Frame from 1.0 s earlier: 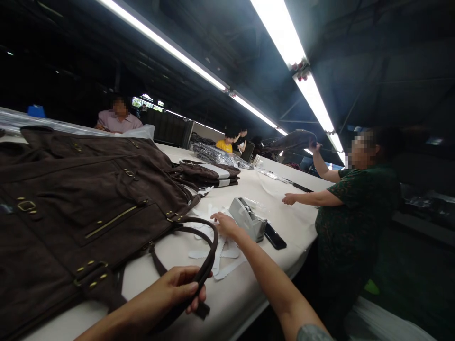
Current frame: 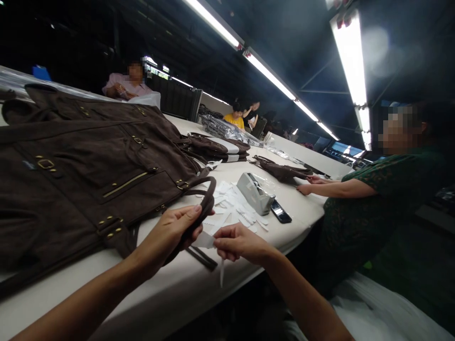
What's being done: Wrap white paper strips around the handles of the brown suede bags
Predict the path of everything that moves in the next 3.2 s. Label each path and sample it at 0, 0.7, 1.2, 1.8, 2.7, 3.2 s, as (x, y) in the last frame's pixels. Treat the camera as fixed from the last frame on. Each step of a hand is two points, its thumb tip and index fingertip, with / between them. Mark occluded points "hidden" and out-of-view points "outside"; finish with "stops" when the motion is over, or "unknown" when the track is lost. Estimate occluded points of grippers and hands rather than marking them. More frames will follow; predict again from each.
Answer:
brown suede bag: (89, 182) (85, 185) (107, 174) (91, 175) (76, 175) (81, 174)
white paper strip: (218, 248) (212, 238) (196, 223) (215, 241) (201, 239) (206, 243)
left hand: (206, 209)/(209, 223) (208, 222)/(208, 250) (207, 225)/(208, 224) (213, 245)/(220, 241) (203, 237)/(206, 241) (200, 256)/(213, 243)
right hand: (214, 239)/(215, 245) (218, 223)/(214, 226) (205, 224)/(201, 229) (220, 251)/(220, 249) (202, 239)/(205, 245) (197, 252)/(200, 252)

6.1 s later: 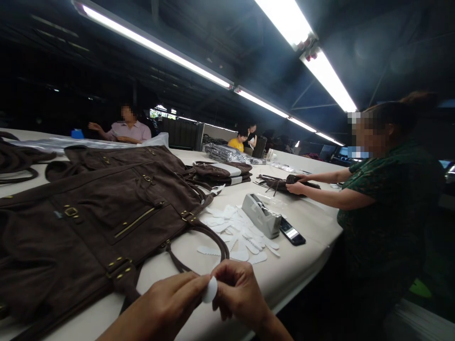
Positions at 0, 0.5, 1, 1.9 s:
brown suede bag: (103, 223) (104, 222) (106, 225) (105, 232)
white paper strip: (210, 289) (213, 279) (220, 283) (215, 294)
left hand: (196, 292)/(216, 287) (208, 280)/(208, 292) (214, 291)/(218, 297) (216, 311)/(221, 328)
right hand: (202, 289)/(210, 290) (214, 287)/(218, 299) (226, 284)/(221, 312) (221, 291)/(218, 317)

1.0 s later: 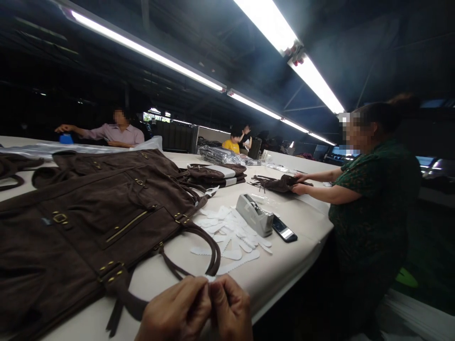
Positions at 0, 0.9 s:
white paper strip: (210, 278) (204, 289)
left hand: (203, 286)/(207, 292) (203, 303)/(207, 317)

